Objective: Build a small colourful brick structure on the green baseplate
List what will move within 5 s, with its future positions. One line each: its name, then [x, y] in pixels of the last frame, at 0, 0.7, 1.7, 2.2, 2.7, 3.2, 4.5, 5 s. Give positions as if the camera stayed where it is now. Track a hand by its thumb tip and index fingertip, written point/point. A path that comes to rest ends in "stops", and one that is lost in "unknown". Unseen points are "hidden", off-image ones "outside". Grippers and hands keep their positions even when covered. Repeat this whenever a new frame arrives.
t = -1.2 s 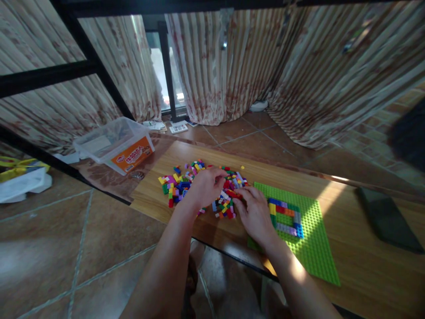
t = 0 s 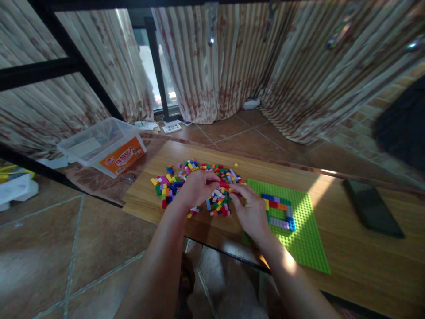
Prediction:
left hand: [217, 183]/[222, 188] [211, 184]/[219, 179] [214, 183]/[220, 182] [218, 183]/[223, 182] [219, 184]/[224, 189] [218, 181]/[220, 187] [237, 183]/[235, 177] [232, 177]/[231, 177]
right hand: [232, 194]/[227, 187] [239, 191]/[234, 185] [230, 188]/[228, 187] [232, 188]/[229, 187] [234, 180]/[233, 166] [234, 177]/[227, 174] [236, 174]/[231, 182] [238, 171]/[234, 181]

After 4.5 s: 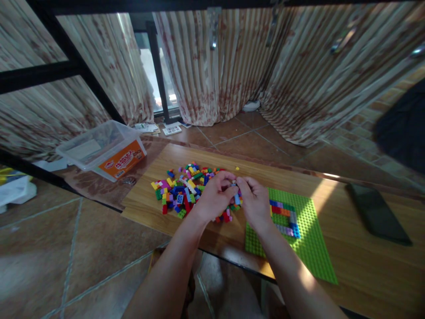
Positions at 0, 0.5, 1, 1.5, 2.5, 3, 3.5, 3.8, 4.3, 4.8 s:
long light blue brick: [236, 197] [235, 193] [229, 190] [234, 186] [237, 187] [290, 213] [279, 212] [278, 212] [281, 213] [285, 215]
left hand: [240, 189]/[238, 182] [235, 182]/[234, 182] [229, 182]/[230, 178] [216, 177]/[219, 176] [234, 189]/[241, 186] [264, 206]/[270, 206] [268, 206]/[273, 208] [267, 207]/[272, 208] [270, 211]/[276, 213] [274, 217]/[279, 217]
right hand: [239, 179]/[233, 187] [241, 176]/[236, 185] [230, 181]/[233, 190] [235, 181]/[234, 180] [241, 190]/[236, 187] [301, 217]/[293, 216] [289, 214]/[284, 215] [290, 214]/[286, 217] [292, 215]/[288, 213] [294, 215]/[289, 214]

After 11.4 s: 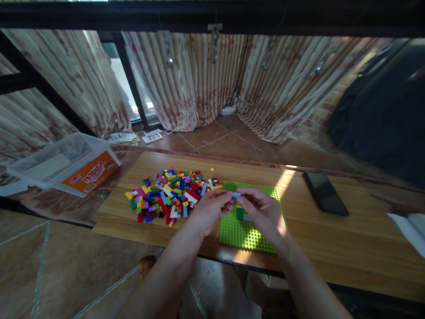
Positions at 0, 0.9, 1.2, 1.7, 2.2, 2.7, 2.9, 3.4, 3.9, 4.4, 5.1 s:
small light blue brick: [236, 195] [255, 202] [262, 201] [252, 206] [247, 208] [247, 207] [248, 206] [248, 206] [246, 203] [245, 204] [245, 208]
left hand: [238, 194]/[235, 198] [256, 204]/[256, 201] [245, 197]/[245, 195] [243, 199]/[245, 199] [242, 200]/[246, 201] [241, 199]/[245, 201] [241, 198]/[244, 200] [238, 201]/[242, 199] stops
right hand: [239, 199]/[237, 192] [258, 205]/[255, 203] [265, 204]/[263, 203] [257, 208]/[254, 205] [246, 213]/[244, 208] [247, 212]/[243, 208] [249, 209]/[245, 203] [248, 210]/[245, 204] [247, 205]/[244, 203] [247, 206]/[245, 205] [245, 207]/[243, 209]

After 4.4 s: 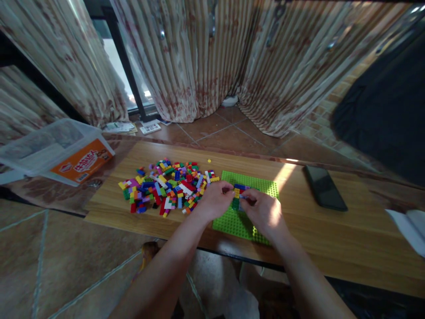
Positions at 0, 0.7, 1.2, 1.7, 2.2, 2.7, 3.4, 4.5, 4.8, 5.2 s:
small lime green brick: hidden hidden hidden hidden [232, 193] [236, 195] [250, 194] [253, 200] [249, 202] [246, 203]
left hand: [232, 193]/[235, 191] [233, 192]/[235, 193] [232, 193]/[235, 193] [234, 193]/[236, 193] [231, 185]/[237, 189] [236, 197]/[243, 187] [234, 192]/[237, 186] [187, 180]/[190, 177] [190, 179]/[192, 175] [191, 178]/[193, 175]
right hand: [243, 199]/[241, 198] [240, 200]/[239, 202] [246, 202]/[242, 201] [243, 202]/[238, 201] [241, 202]/[235, 202] [238, 201]/[237, 190] [250, 198]/[251, 188] [254, 203]/[251, 198] [250, 205]/[247, 200] [246, 206]/[243, 201]

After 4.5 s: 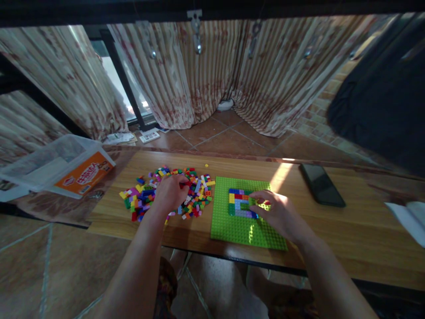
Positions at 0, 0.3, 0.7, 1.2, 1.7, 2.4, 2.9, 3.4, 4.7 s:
small lime green brick: [252, 202] [247, 204] [244, 205] stops
small red brick: hidden [187, 182] [188, 181] [190, 178] [213, 181] [244, 200] [251, 205] stops
left hand: [186, 186]/[189, 183] [189, 185]/[190, 181] [190, 184]/[191, 181] [192, 180]/[193, 176] [214, 186]/[216, 181] [248, 193]/[245, 206] [234, 195]/[235, 198] stops
right hand: [253, 205]/[250, 200] [249, 207]/[245, 202] [245, 208]/[241, 203] [243, 209]/[241, 204] [249, 201]/[246, 196] [248, 205]/[240, 196] [253, 209]/[250, 205] stops

